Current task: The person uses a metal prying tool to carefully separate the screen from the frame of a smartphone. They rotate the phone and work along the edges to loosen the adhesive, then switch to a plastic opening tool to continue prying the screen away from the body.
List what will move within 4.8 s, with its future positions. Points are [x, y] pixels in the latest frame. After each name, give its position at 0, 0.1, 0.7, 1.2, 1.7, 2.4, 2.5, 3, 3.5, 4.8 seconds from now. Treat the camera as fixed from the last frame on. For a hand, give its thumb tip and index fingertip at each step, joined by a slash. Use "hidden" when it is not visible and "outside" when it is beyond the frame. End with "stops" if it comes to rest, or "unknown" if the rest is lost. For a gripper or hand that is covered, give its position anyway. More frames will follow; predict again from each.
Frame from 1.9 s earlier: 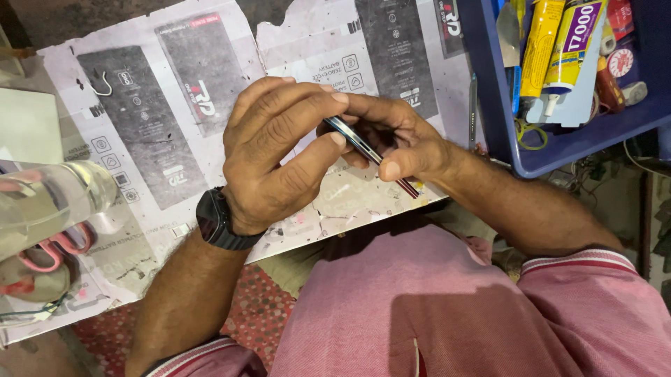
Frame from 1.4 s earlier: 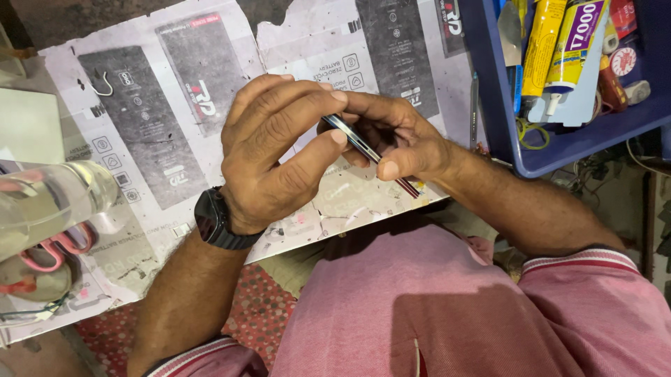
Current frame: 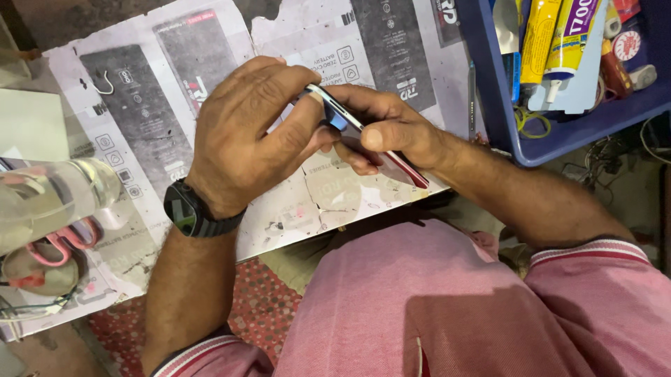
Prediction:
smartphone with red and blue back: [362, 136] [360, 135] [359, 139] [357, 138] [359, 141] [358, 136] [357, 131] [354, 109] [344, 112] [352, 131]
left hand: [342, 133]/[314, 101] [340, 135]/[311, 101] [337, 139]/[305, 110] [339, 136]/[310, 108] [338, 143]/[301, 108] [338, 129]/[305, 94] [326, 126]/[297, 83] [365, 149]/[362, 124] [373, 163]/[387, 178] [341, 140]/[298, 105]
right hand: [371, 135]/[309, 100] [368, 134]/[308, 101] [363, 138]/[305, 101] [363, 135]/[306, 99] [364, 137]/[306, 101] [368, 120]/[301, 101] [371, 99]/[305, 102] [364, 77]/[308, 55] [344, 80]/[319, 91] [348, 189]/[307, 95]

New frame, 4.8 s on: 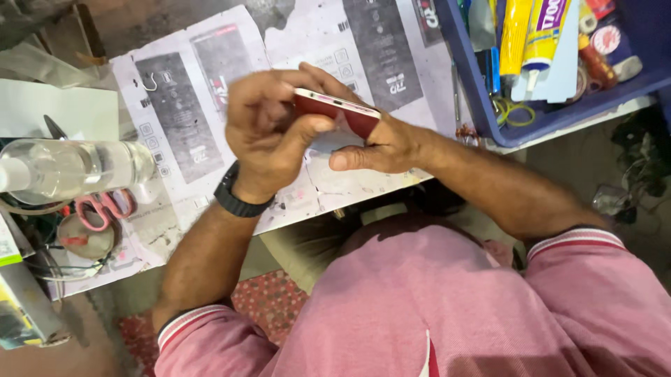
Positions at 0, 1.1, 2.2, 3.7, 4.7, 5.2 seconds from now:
smartphone with red and blue back: [335, 118] [347, 124] [339, 122] [334, 98] [339, 98] [340, 98]
left hand: [324, 122]/[287, 88] [338, 124]/[308, 102] [335, 133]/[313, 104] [306, 86]/[294, 75] [331, 99]/[301, 91] [339, 102]/[308, 88]
right hand: [337, 170]/[306, 96] [330, 160]/[320, 84] [322, 152]/[326, 78] [352, 146]/[321, 61] [357, 136]/[323, 70] [356, 135]/[324, 73]

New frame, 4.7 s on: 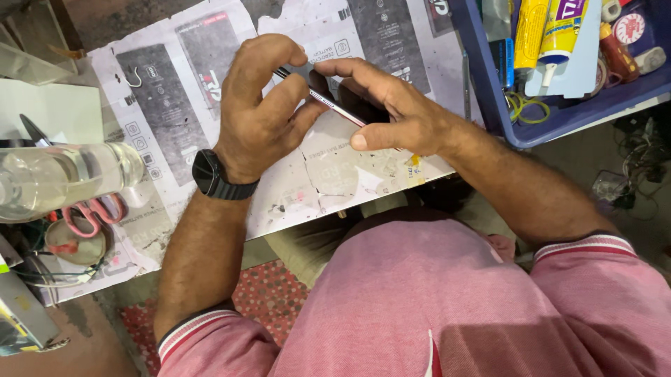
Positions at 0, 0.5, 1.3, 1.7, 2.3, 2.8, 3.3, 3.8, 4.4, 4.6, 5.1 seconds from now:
smartphone with red and blue back: [338, 101] [339, 100] [323, 109] [326, 105] [327, 108] [333, 108] stops
left hand: [329, 101]/[296, 94] [338, 103]/[303, 91] [327, 111]/[266, 96] [316, 108]/[259, 94] [301, 92]/[265, 98] [314, 100]/[269, 104] [315, 107]/[273, 107] [317, 102]/[274, 105] [304, 99]/[271, 107] stops
right hand: [358, 145]/[320, 68] [357, 143]/[321, 71] [363, 160]/[314, 84] [384, 162]/[316, 89] [367, 164]/[315, 83] [370, 160]/[320, 92] [375, 165]/[322, 94] [374, 165]/[323, 93] [367, 164]/[323, 92] stops

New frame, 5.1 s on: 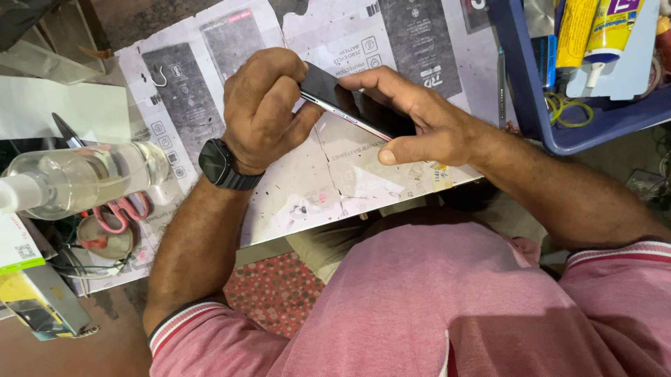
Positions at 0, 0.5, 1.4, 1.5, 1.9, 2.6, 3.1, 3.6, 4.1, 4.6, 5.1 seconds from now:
smartphone with red and blue back: [353, 105] [354, 102] [348, 98] [348, 98] [352, 99] [351, 102] [353, 103] [354, 97] [348, 93] [344, 91] [346, 85]
left hand: [322, 91]/[292, 97] [326, 88]/[296, 92] [328, 88]/[309, 87] [330, 87]/[311, 87] [334, 99]/[322, 90] [366, 115]/[333, 101] [370, 120]/[337, 107] [382, 128]/[359, 117] [399, 146]/[373, 137] [397, 153]/[387, 156] [396, 155]/[399, 163]
right hand: [387, 160]/[344, 84] [388, 158]/[346, 80] [380, 151]/[344, 76] [379, 148]/[343, 75] [377, 145]/[343, 76] [371, 146]/[342, 78] [380, 112]/[340, 76] [388, 90]/[344, 67] [382, 76]/[342, 64] [379, 77]/[348, 75] [378, 86]/[347, 60]

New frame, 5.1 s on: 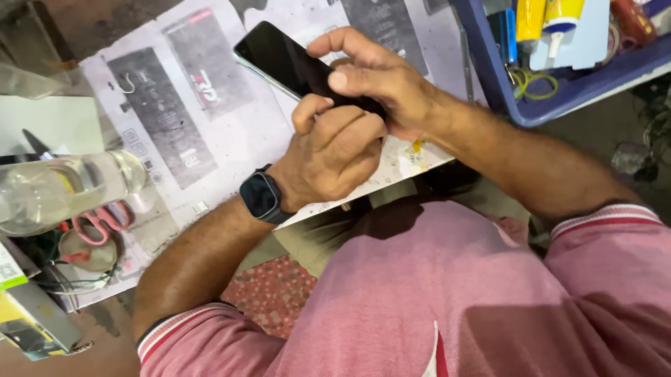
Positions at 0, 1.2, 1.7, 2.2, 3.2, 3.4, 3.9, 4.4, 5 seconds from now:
smartphone with red and blue back: [309, 79] [355, 125] [345, 111] [340, 104] [331, 102] [333, 111] [339, 118] [332, 118] [293, 78]
left hand: [368, 143]/[370, 150] [382, 175]/[347, 151] [392, 169]/[364, 156] [380, 150]/[351, 143] [376, 164]/[352, 149] [375, 164]/[346, 144] [370, 152]/[331, 132] [310, 113]/[293, 108] [251, 67]/[239, 74]
right hand: [338, 76]/[309, 54] [326, 86]/[290, 78] [279, 79]/[291, 73] [275, 61]/[284, 69] [274, 66]/[280, 70] [285, 44]/[307, 78] [291, 37]/[296, 79] [297, 52]/[287, 77] [332, 134]/[285, 40]

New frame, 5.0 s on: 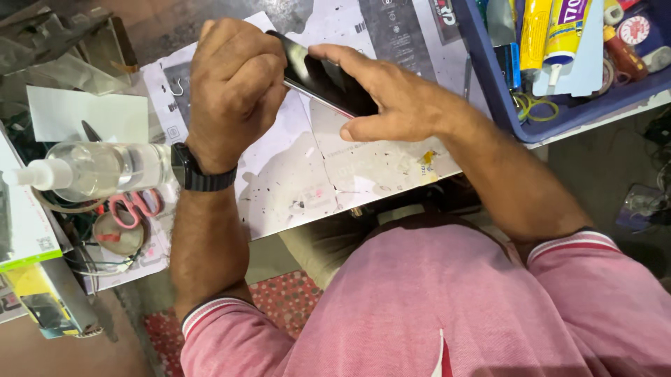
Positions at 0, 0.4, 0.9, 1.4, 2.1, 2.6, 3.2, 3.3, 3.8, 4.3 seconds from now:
left hand: [284, 68]/[274, 73] [307, 80]/[265, 83] [312, 81]/[262, 83] [316, 92]/[251, 81] [315, 93]/[263, 87] [307, 82]/[265, 85] [295, 68]/[267, 76] [296, 69]/[267, 76] [290, 72]/[271, 74] [304, 81]/[269, 74]
right hand: [351, 137]/[315, 48] [371, 137]/[315, 57] [374, 135]/[316, 59] [380, 142]/[314, 65] [377, 142]/[316, 61] [370, 140]/[317, 57] [365, 139]/[319, 52] [364, 138]/[319, 53] [362, 135]/[320, 53] [360, 136]/[315, 67]

